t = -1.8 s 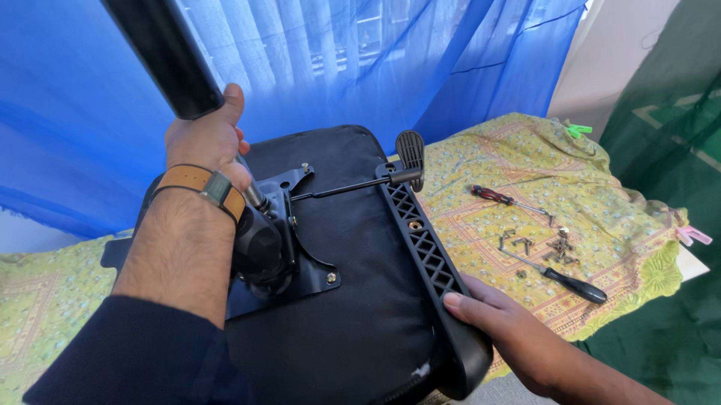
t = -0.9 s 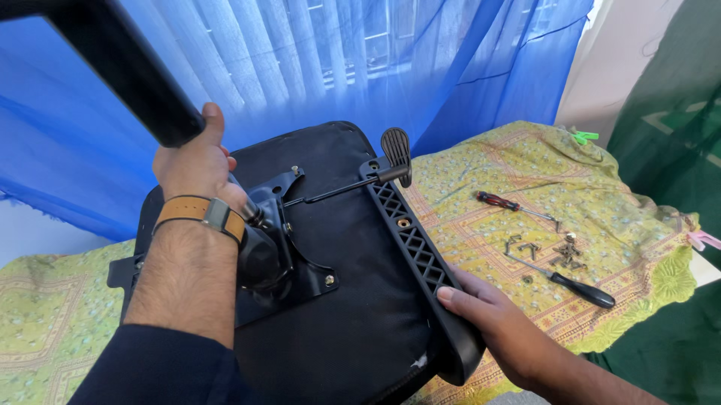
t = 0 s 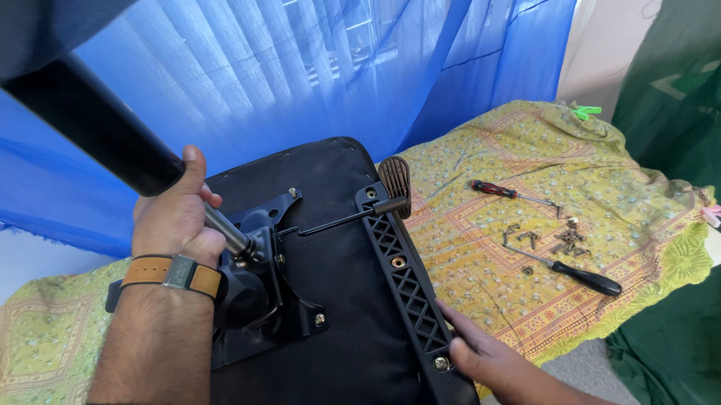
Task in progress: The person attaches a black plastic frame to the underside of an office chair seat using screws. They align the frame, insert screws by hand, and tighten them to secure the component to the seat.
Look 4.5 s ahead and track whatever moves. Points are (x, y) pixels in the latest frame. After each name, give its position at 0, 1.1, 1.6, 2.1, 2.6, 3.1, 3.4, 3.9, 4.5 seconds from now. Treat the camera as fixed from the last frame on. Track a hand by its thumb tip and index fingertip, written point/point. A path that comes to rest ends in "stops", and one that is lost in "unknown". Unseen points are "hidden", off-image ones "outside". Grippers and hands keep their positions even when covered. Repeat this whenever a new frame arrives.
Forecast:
metal screw: hidden (531, 237) (473, 191) (367, 180) (371, 196) (371, 197) (371, 197) hidden hidden
left hand: (192, 147)/(187, 164) (199, 152)/(199, 172) (204, 149)/(201, 169) (206, 148)/(204, 166) (208, 148)/(205, 166) (207, 150)/(202, 164) (210, 150)/(205, 167) stops
right hand: (452, 337)/(429, 306) (529, 248)/(536, 242) (471, 203)/(468, 200) (372, 180)/(366, 176) (376, 194)/(371, 193) (400, 134)/(409, 151) (381, 193)/(381, 215) (367, 198)/(373, 215) (364, 199)/(368, 215)

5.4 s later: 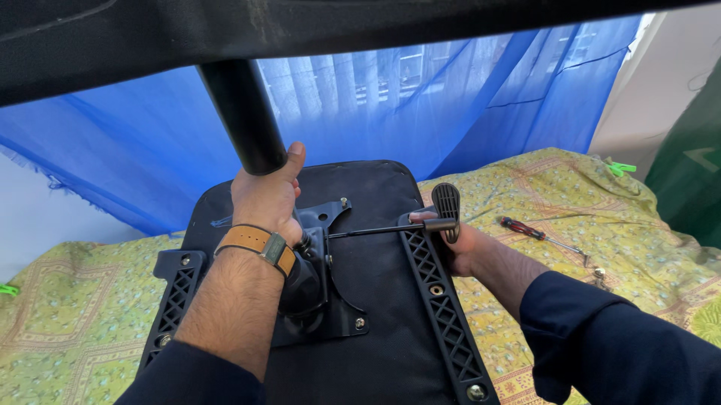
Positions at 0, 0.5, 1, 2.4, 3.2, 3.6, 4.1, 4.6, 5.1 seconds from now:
black office chair seat with wheeled base: (323, 283) (317, 287) (320, 291) (347, 295) (340, 293) (329, 292) (319, 286) (338, 273) (339, 273)
left hand: (302, 148)/(290, 162) (307, 169)/(288, 162) (302, 199)/(255, 188) (427, 402)/(406, 388) (397, 396)/outside (486, 338)/(428, 302) (450, 266)/(424, 266) (311, 120)/(271, 141) (308, 105)/(285, 121)
right hand: (412, 215)/(413, 233) (414, 212)/(415, 228) (419, 210)/(419, 226) (426, 206)/(430, 214) (433, 217)/(436, 225) (429, 220)/(428, 228) (428, 215)/(427, 222) (423, 212)/(422, 223) (427, 214)/(427, 219)

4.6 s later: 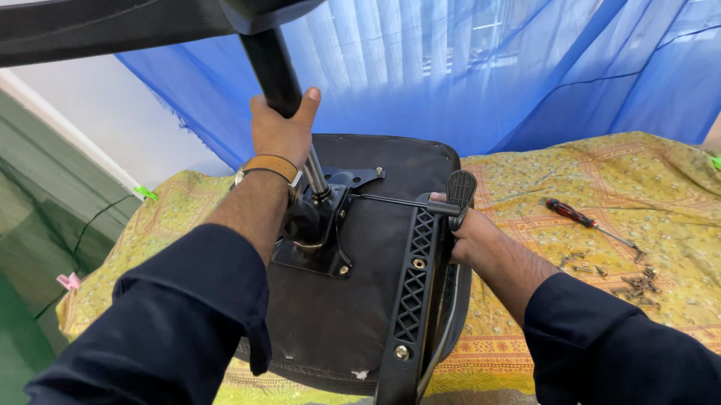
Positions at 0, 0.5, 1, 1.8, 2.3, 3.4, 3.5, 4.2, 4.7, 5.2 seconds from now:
black office chair seat with wheeled base: (329, 234) (326, 234) (327, 229) (335, 226) (335, 225) (352, 221) (353, 221) (403, 196) (397, 177) (414, 187)
black plastic armrest frame: (415, 283) (413, 291) (414, 287) (406, 282) (408, 280) (434, 262) (435, 262) (505, 196) (489, 149) (483, 146)
left hand: (315, 89)/(282, 106) (309, 74)/(291, 88) (308, 74)/(291, 84) (310, 81)/(288, 85) (316, 82)/(298, 91) (290, 87)/(278, 98) (289, 89)/(279, 100) (253, 88)/(271, 105) (229, 146)/(259, 151) (275, 181)/(293, 186)
right hand: (431, 194)/(427, 204) (434, 195)/(433, 201) (431, 194)/(429, 201) (427, 192)/(424, 194) (428, 189)/(425, 200) (433, 162)/(436, 173) (434, 162)/(438, 171) (458, 76)/(470, 85) (387, 22)/(409, 23) (359, 63)/(386, 62)

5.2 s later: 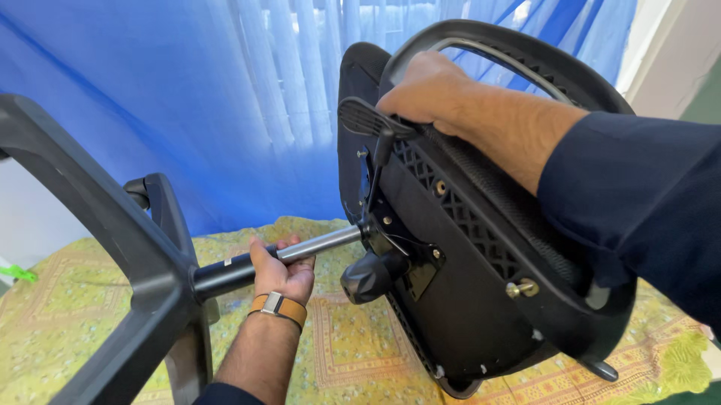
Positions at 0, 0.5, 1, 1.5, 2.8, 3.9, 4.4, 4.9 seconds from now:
black office chair seat with wheeled base: (422, 231) (426, 235) (432, 235) (430, 237) (433, 231) (440, 232) (451, 225) (447, 227)
black plastic armrest frame: (507, 186) (503, 195) (500, 203) (503, 207) (509, 210) (528, 207) (522, 211) (519, 205)
left hand: (253, 241)/(273, 244) (273, 241)/(301, 248) (375, 143)/(375, 140) (388, 127)/(378, 136) (384, 136)/(377, 135) (387, 154)/(385, 148) (380, 160)/(375, 147) (379, 140)/(374, 140)
right hand: (381, 115)/(402, 114) (380, 121)/(402, 117) (386, 125)/(409, 121) (411, 91)/(413, 110) (644, 206)/(606, 228) (686, 211)/(660, 218) (658, 205)/(669, 207) (637, 203)/(601, 225)

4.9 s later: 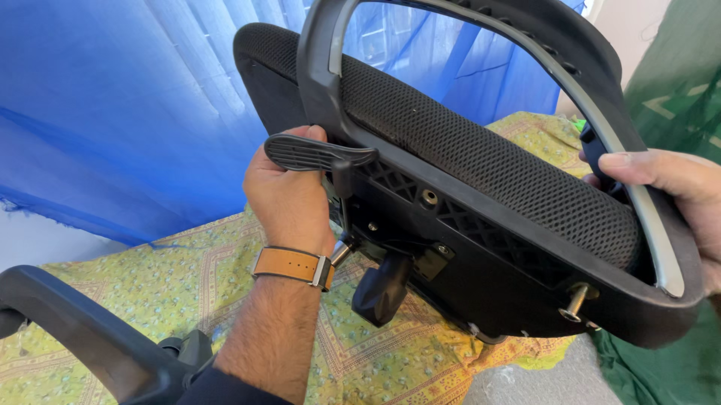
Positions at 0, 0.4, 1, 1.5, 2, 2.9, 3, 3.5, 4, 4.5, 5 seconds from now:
black plastic armrest frame: (490, 186) (498, 191) (505, 189) (492, 192) (487, 180) (490, 185) stops
left hand: (319, 133)/(313, 133) (331, 139)/(320, 138) (333, 138)/(324, 142) (330, 141)/(320, 145) (329, 146)/(322, 144) (325, 141)/(324, 145) (328, 145)/(325, 149) (326, 148)/(326, 148) (331, 149)/(327, 150) (335, 152)/(333, 153) (326, 152)/(324, 145)
right hand: (616, 164)/(577, 188) (622, 171)/(591, 186) (625, 176)/(595, 210) (473, 199)/(488, 78) (416, 212)/(435, 120) (426, 216)/(440, 110) (423, 220)/(436, 106) stops

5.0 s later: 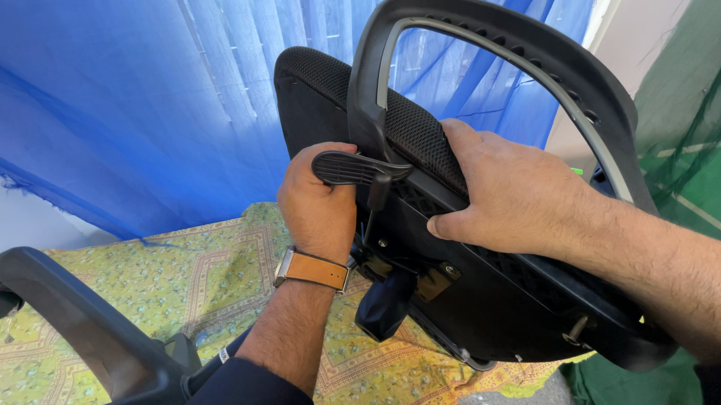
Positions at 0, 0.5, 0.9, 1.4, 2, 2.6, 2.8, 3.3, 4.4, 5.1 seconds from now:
left hand: (350, 158)/(349, 151) (357, 157)/(357, 166) (355, 158)/(346, 149) (350, 156)/(346, 153) (354, 154)/(351, 164) (350, 160)/(348, 160) (356, 160)/(352, 161) (358, 151)/(356, 163) (355, 160)/(353, 163) (336, 216)/(341, 234)
right hand: (441, 228)/(453, 129) (439, 226)/(452, 127) (439, 227)/(453, 130) (441, 227)/(456, 136) (437, 229)/(450, 131) (439, 232)/(451, 139) (437, 231)/(450, 137) (438, 226)/(446, 133) (431, 229)/(444, 127) (430, 220)/(442, 113)

